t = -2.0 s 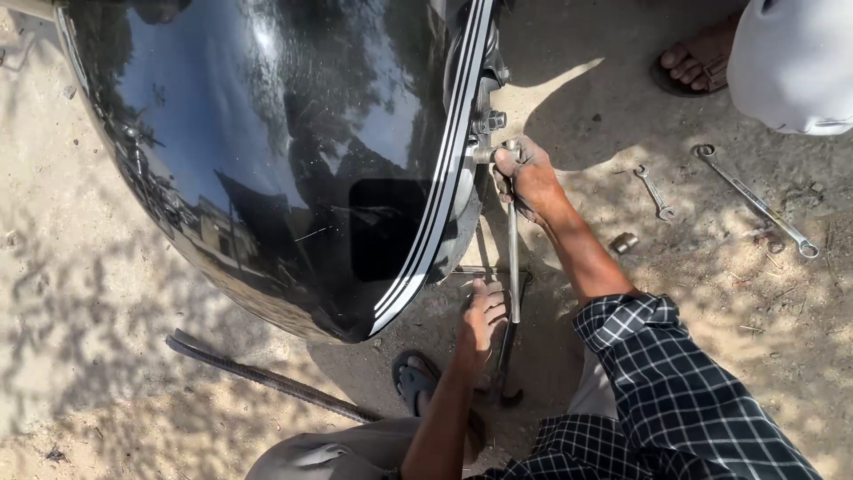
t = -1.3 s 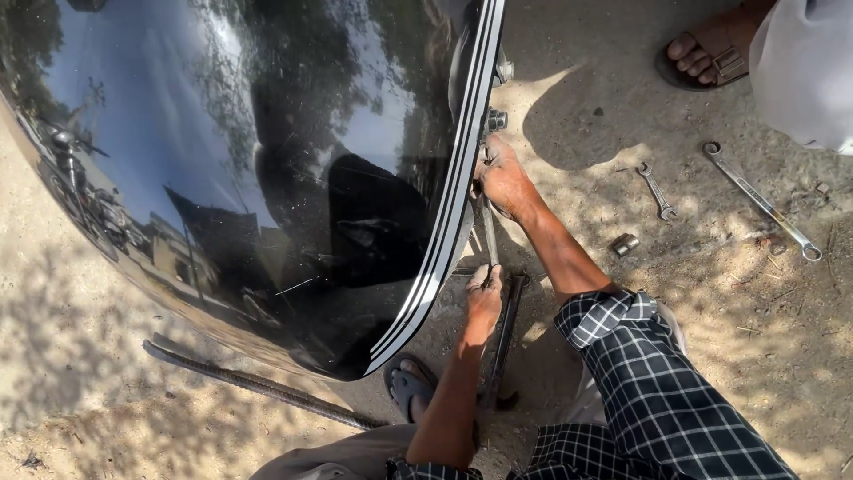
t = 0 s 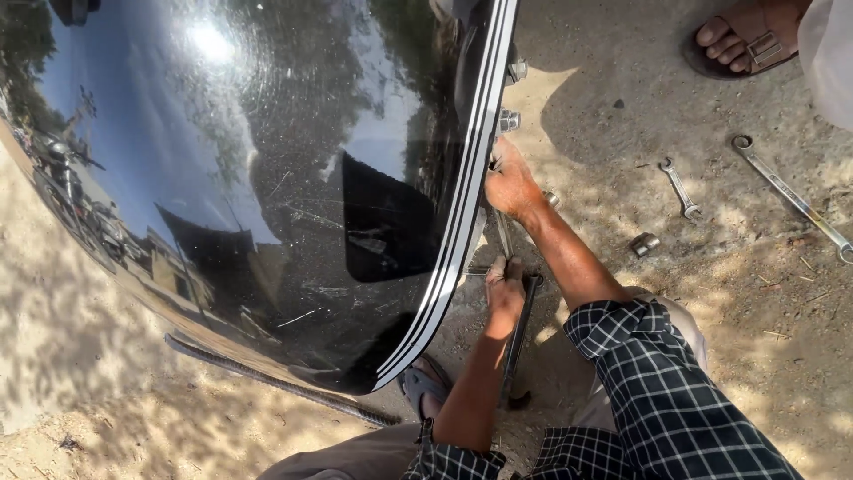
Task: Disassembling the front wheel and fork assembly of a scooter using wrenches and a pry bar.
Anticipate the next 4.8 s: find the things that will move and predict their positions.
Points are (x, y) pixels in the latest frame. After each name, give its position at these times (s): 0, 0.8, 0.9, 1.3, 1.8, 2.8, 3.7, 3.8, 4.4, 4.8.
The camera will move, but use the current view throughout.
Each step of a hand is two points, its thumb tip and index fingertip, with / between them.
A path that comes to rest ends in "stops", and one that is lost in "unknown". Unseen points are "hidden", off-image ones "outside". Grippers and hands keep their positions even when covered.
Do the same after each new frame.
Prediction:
long-handled steel socket wrench: (503, 229) (476, 204) (474, 203) (476, 205) (483, 230) (488, 230) (498, 229) (498, 231) (502, 225) (491, 236)
left hand: (513, 279)/(511, 263) (508, 261)/(506, 255) (510, 266)/(501, 256) (485, 279)/(483, 280) (469, 297)/(484, 323) (487, 294)/(494, 306) (516, 267)/(519, 272) (515, 267)/(516, 271) (517, 288)/(519, 291) (495, 278)/(494, 282)
right hand: (483, 170)/(468, 133) (485, 255)/(482, 240) (477, 257)/(477, 246) (460, 263)/(471, 287) (487, 281)/(474, 305) (481, 145)/(483, 130) (475, 156)/(475, 153) (471, 166)/(475, 153) (467, 153)/(471, 145) (477, 158)/(485, 148)

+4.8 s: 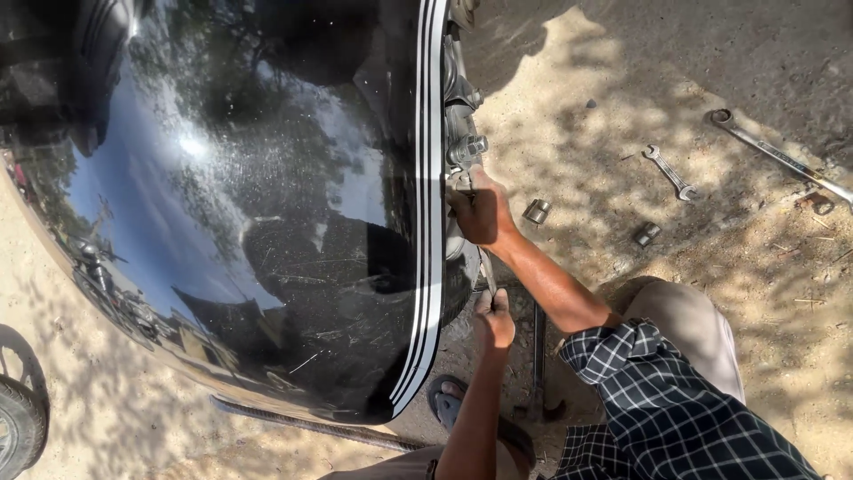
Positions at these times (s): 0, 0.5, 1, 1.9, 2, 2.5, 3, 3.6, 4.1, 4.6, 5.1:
long-handled steel socket wrench: (484, 256) (495, 252) (470, 267) (466, 313) (458, 315) (442, 286) (429, 280) (419, 304) (442, 273) (442, 324) (404, 423)
claw hammer with metal pipe handle: (540, 357) (540, 357) (540, 357) (543, 334) (541, 311) (533, 407) outside outside (459, 454) outside outside
left hand: (499, 293)/(499, 297) (522, 294)/(528, 294) (483, 327)/(495, 341) (436, 337)/(465, 332) (431, 342)/(470, 331) (412, 301)/(450, 292) (396, 295)/(442, 277) (392, 331)/(424, 304) outside/(432, 476) outside outside
right hand: (452, 188)/(459, 176) (446, 189)/(447, 186) (447, 202)/(454, 198) (539, 329)/(548, 332) (549, 306)/(537, 310) (523, 363)/(525, 371) outside (430, 477)/outside (452, 437)/(447, 455) (431, 467)/outside (333, 476)/outside

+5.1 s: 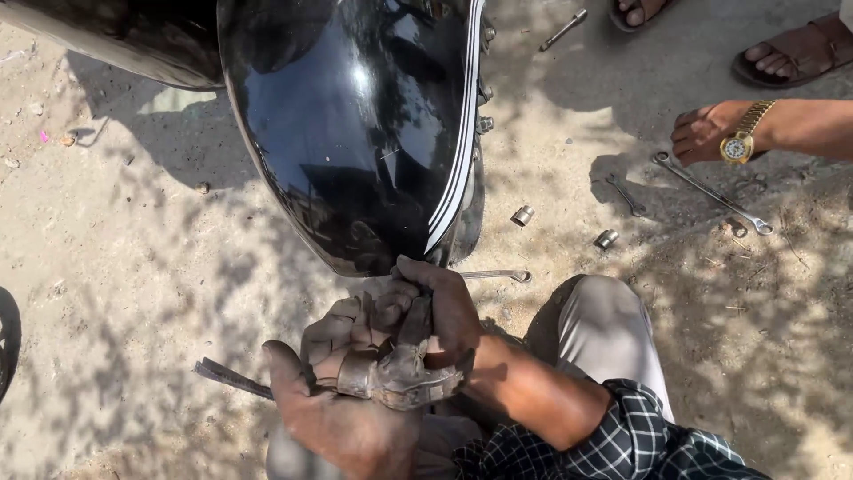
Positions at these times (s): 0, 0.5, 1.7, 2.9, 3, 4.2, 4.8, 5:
long-handled steel socket wrench: (469, 193) (465, 202) (473, 231) (487, 243) (486, 243) (475, 222) (471, 221) (459, 222)
claw hammer with metal pipe handle: (420, 313) (470, 314) (456, 367) (495, 344) (497, 341) (480, 332) (465, 342) (453, 345)
left hand: (274, 366)/(340, 338) (415, 384)/(436, 373) (452, 429)/(459, 417) (505, 384)/(504, 381) (510, 383)/(508, 379) (496, 395)/(490, 396) (474, 410)/(462, 406) (466, 413)/(454, 411)
right hand: (400, 263)/(406, 285) (457, 322)/(446, 331) (480, 174)/(478, 159) (471, 165)/(474, 160) (467, 170)/(472, 172) (468, 330)/(461, 339) (454, 339)/(444, 341) (451, 333)/(442, 336)

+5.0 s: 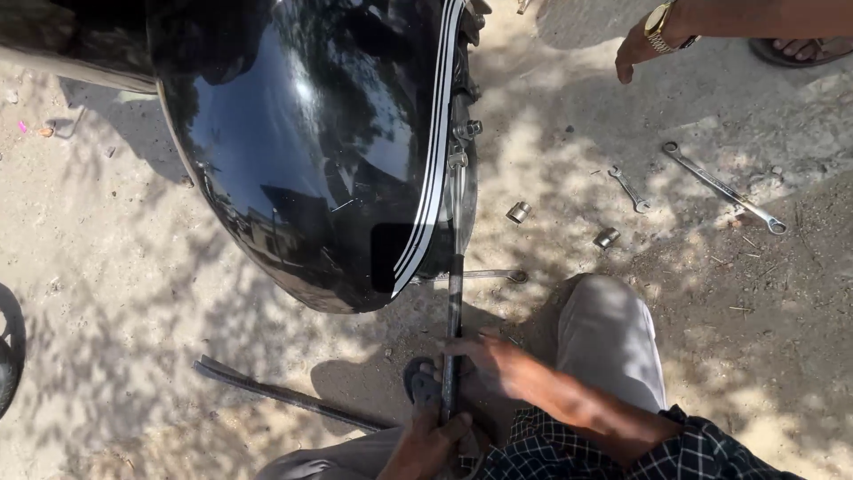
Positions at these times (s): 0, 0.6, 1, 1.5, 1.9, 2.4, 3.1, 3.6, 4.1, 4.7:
long-handled steel socket wrench: (458, 213) (469, 217) (478, 211) (500, 226) (473, 231) (472, 221) (468, 189) (466, 213) (481, 225) (473, 231)
claw hammer with metal pipe handle: (452, 353) (472, 333) (477, 326) (489, 337) (491, 345) (522, 354) stops
left hand: (468, 419)/(456, 412) (485, 372)/(477, 373) (493, 362)/(486, 366) (496, 367)/(492, 365) (510, 382)/(505, 385) (494, 292)/(486, 281) (502, 240)/(503, 246) (485, 294)/(488, 290) (493, 263)/(493, 268) (470, 256)/(476, 248)
right hand: (451, 339)/(441, 339) (455, 148)/(461, 142) (464, 135)/(465, 133) (495, 143)/(496, 140) (438, 137)/(445, 119) (443, 137)/(448, 104) (474, 220)/(478, 226) (456, 259)/(465, 270) (464, 148)/(465, 135) (463, 136)/(465, 132)

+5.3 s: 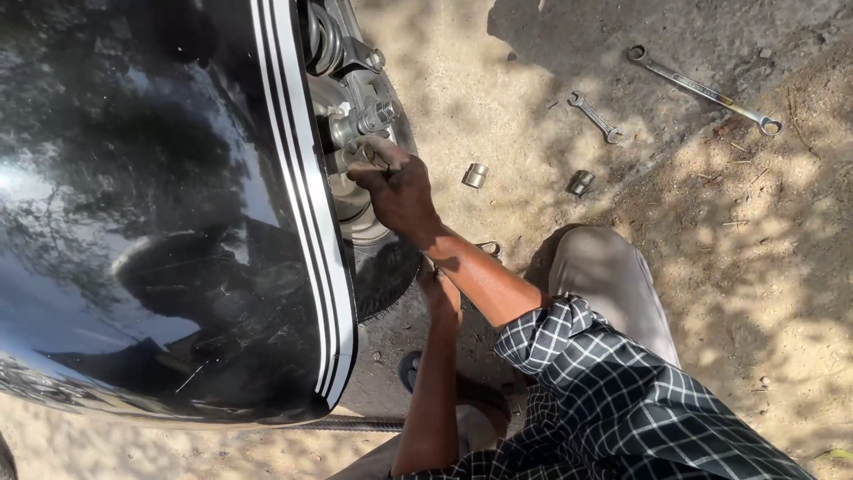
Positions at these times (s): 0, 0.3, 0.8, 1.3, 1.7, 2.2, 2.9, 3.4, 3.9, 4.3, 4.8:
long-handled steel socket wrench: (421, 253) (417, 250) (416, 252) (388, 237) (406, 268) (416, 320) (390, 309) (367, 278) (362, 277) (344, 311) (362, 294)
claw hammer with metal pipe handle: (521, 364) (521, 364) (521, 364) (521, 364) (521, 364) (521, 364) (494, 298) (472, 284) outside outside (416, 470)
left hand: (439, 255)/(436, 243) (436, 250)/(440, 243) (431, 284)/(446, 296) (421, 318)/(444, 335) (437, 329)/(457, 344) (418, 348)/(451, 355) (350, 335)/(419, 318) (333, 310)/(385, 275) (320, 310)/(366, 264) (317, 315)/(374, 274) (337, 402)/(368, 367)
right hand: (352, 171)/(355, 140) (354, 178)/(357, 148) (358, 161)/(362, 181) (395, 244)/(397, 233) (429, 307)/(422, 330) (477, 287)/(486, 305) (495, 301)/(510, 286) (484, 287)/(496, 285) outside outside (413, 459)/(433, 474)

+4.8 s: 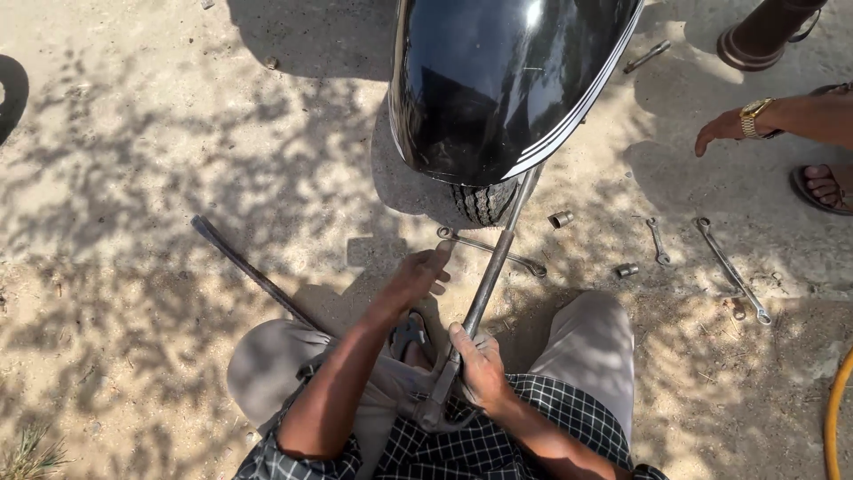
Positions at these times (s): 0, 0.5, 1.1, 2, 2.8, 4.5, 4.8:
long-handled steel socket wrench: (524, 197) (536, 205) (559, 194) (558, 213) (533, 222) (558, 147) (559, 142)
claw hammer with metal pipe handle: (476, 317) (495, 308) (571, 287) (589, 284) (519, 335) (417, 334) (419, 337)
left hand: (445, 249)/(441, 265) (392, 353)/(412, 345) (405, 337)/(468, 301) (361, 355)/(407, 368) (474, 425)/(473, 408) (393, 395)/(397, 393) (397, 391)/(398, 393)
right hand: (452, 328)/(451, 352) (476, 314)/(462, 331) (493, 277)/(481, 297) (491, 269)/(488, 293) (557, 174)/(565, 173) (567, 143)/(576, 129) (572, 140)/(579, 124)

